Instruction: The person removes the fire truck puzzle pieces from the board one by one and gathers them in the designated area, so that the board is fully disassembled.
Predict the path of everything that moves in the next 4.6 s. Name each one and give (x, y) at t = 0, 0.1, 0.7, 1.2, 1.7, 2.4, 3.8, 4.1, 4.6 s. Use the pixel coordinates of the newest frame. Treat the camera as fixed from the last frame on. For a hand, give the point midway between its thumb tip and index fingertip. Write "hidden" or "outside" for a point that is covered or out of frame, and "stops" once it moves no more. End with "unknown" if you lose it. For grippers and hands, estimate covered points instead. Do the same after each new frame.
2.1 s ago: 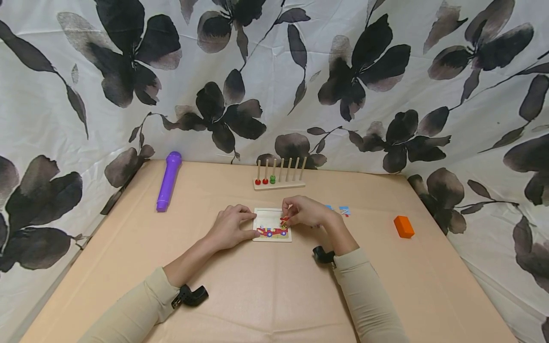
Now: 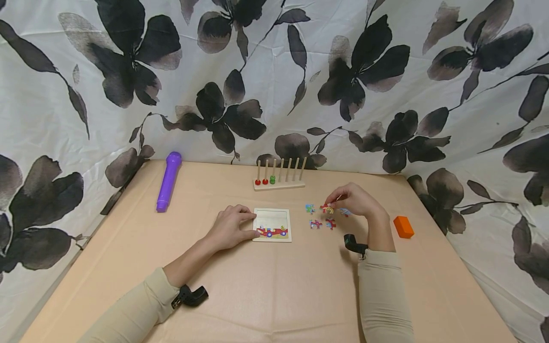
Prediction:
red and yellow puzzle piece: (326, 209) (329, 210) (339, 213) (344, 219) (347, 223) stops
right hand: (328, 205) (331, 205) (340, 208) (347, 213) (347, 219) (346, 221) (334, 205) (322, 201) (297, 206)

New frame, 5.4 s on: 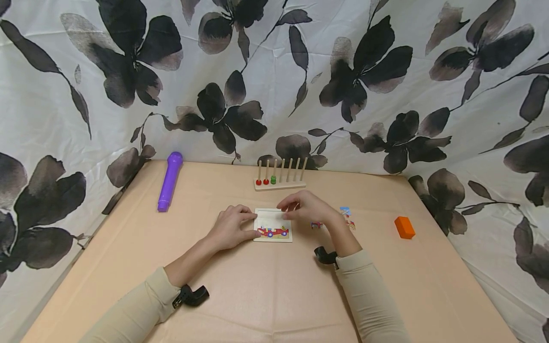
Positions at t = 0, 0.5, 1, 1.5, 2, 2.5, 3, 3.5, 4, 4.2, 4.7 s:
puzzle piece with red truck bumper: (263, 232) (263, 232) (263, 232) (263, 232) (263, 233) (263, 231) (263, 230) (264, 231) (265, 230) (266, 227) (281, 221)
right hand: (279, 214) (270, 219) (265, 227) (262, 232) (261, 233) (261, 233) (262, 232) (262, 227) (263, 225) (263, 223) (280, 218)

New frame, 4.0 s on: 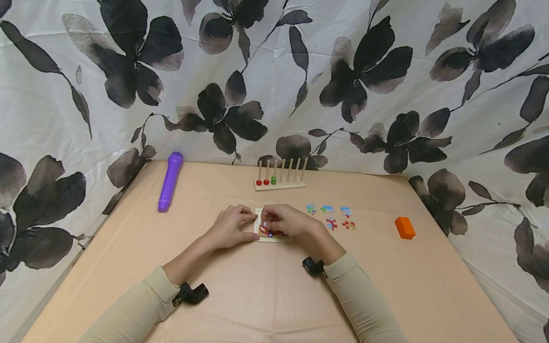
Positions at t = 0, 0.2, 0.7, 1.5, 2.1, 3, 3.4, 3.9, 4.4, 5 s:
puzzle piece with red truck bumper: (265, 230) (266, 227) (281, 221) (314, 217) (316, 223) (317, 232) (318, 234) (318, 237) stops
right hand: (263, 225) (263, 223) (280, 218) (314, 214) (319, 220) (318, 230) (317, 232) (317, 234) (317, 235) (310, 224)

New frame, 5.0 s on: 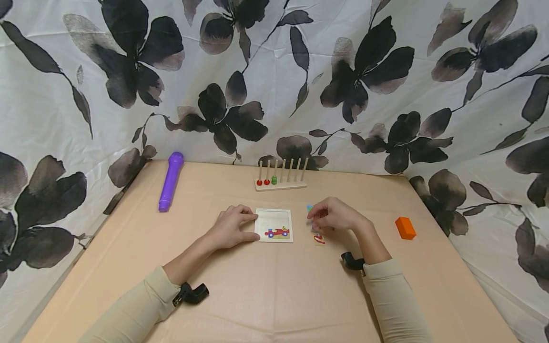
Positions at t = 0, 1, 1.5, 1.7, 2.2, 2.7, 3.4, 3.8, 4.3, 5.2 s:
right hand: (310, 224) (277, 215) (269, 225) (268, 229) (267, 234) (267, 235) (267, 234) (267, 234) (268, 234) (271, 230)

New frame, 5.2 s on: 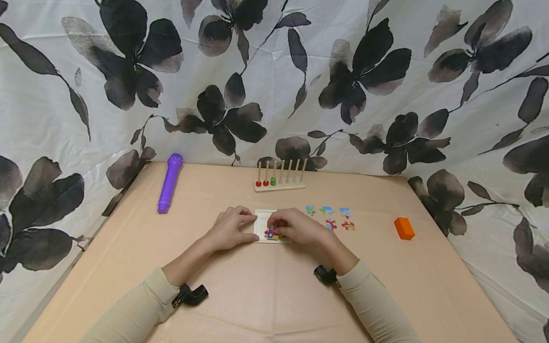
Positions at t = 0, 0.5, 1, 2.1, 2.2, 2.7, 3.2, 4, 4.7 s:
red puzzle piece with blue wheel: (271, 233) (282, 230) (298, 227) (322, 228) (325, 229) (331, 230) (334, 238) stops
right hand: (270, 231) (279, 227) (298, 224) (322, 225) (324, 225) (330, 227) (333, 233) stops

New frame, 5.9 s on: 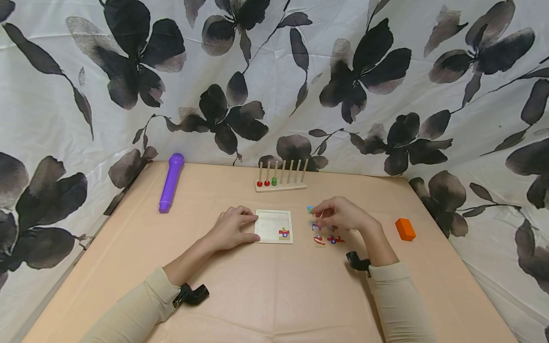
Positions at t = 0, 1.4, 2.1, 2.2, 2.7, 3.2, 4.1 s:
right hand: (314, 221) (281, 227) (279, 237) (279, 237) (279, 237) (280, 236) (282, 233)

